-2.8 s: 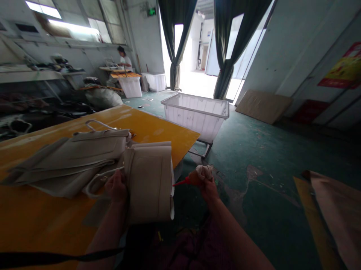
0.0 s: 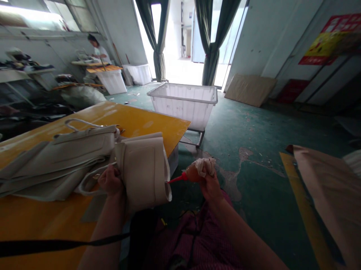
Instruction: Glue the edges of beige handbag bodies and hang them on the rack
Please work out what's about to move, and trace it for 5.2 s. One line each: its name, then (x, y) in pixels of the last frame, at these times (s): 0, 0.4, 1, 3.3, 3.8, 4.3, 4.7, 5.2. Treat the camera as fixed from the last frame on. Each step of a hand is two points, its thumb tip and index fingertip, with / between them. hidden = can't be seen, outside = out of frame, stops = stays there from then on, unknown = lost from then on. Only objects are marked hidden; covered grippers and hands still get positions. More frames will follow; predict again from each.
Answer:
glue bottle with red nozzle: (195, 173) (192, 172) (192, 178) (169, 169) (176, 196) (199, 153) (189, 149) (191, 155)
beige handbag body: hidden (144, 173) (144, 173) (129, 142) (133, 175) (130, 184) stops
right hand: (199, 171)/(205, 164) (198, 169)/(204, 163) (200, 175)/(204, 168) (179, 160)/(177, 148) (189, 189)/(183, 175) (206, 151)/(208, 147) (194, 145)/(198, 144) unknown

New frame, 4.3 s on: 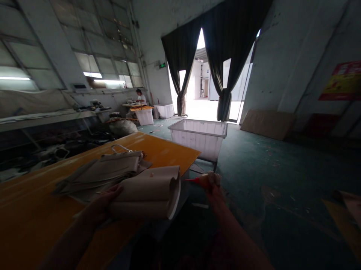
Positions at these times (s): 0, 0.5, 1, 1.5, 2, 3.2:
glue bottle with red nozzle: (204, 181) (197, 176) (198, 182) (199, 189) (199, 195) (201, 218)
beige handbag body: (146, 195) (144, 195) (144, 196) (144, 200) (144, 202) (144, 210)
left hand: (130, 189)/(128, 184) (125, 190)/(123, 183) (126, 191)/(123, 188) (126, 198)/(123, 193) (127, 199)/(124, 194) (124, 208)/(123, 202)
right hand: (209, 178)/(213, 176) (201, 173)/(205, 172) unknown

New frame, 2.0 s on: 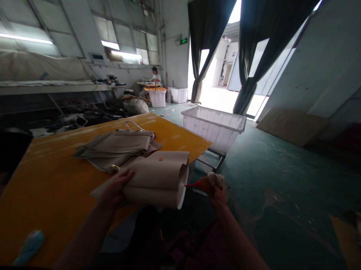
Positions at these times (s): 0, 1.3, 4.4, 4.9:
glue bottle with red nozzle: (206, 184) (206, 206) (209, 203) (213, 207)
beige handbag body: (155, 180) (154, 187) (161, 170) (170, 173)
left hand: (139, 174)/(136, 169) (136, 181)/(135, 175) (142, 169)/(142, 163) (166, 154)/(169, 148)
right hand: (210, 180)/(215, 179) (211, 200)/(215, 193) (216, 200)/(220, 196) (218, 204)/(221, 203)

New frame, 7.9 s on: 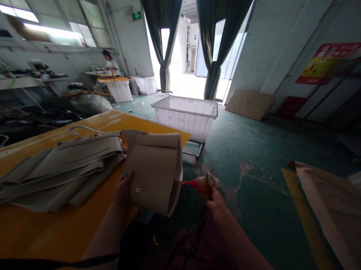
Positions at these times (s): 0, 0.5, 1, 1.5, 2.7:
right hand: (207, 178)/(206, 181) (211, 180)/(213, 180) (212, 180)/(216, 178) (210, 185)/(217, 183) (210, 180)/(216, 178)

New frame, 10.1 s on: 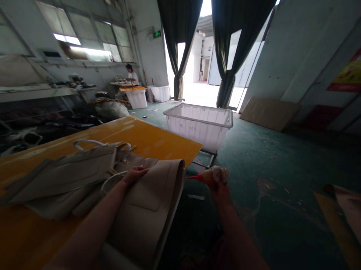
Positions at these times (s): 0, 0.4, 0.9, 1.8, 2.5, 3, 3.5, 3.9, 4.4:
glue bottle with red nozzle: hidden (207, 178) (206, 196) (204, 199) (197, 227) (190, 250) (192, 251) (198, 251) (235, 224)
beige handbag body: (148, 208) (146, 212) (148, 216) (147, 215) (148, 213) (147, 211) (148, 210) (146, 214) (160, 152)
left hand: (151, 170)/(144, 175) (151, 169)/(145, 174) (151, 170)/(146, 174) (152, 171)/(144, 175) (152, 170)/(143, 174) (152, 170)/(144, 175) (152, 169)/(143, 175) (153, 169)/(144, 174) (139, 138)/(132, 150)

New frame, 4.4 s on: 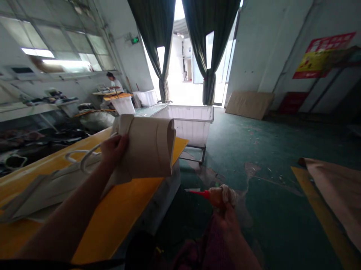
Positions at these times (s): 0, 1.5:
glue bottle with red nozzle: (217, 197) (189, 179)
beige handbag body: (146, 148) (147, 192)
left hand: (128, 140)/(123, 151) (127, 184)/(126, 195)
right hand: (222, 195)/(225, 192) (193, 174)/(198, 173)

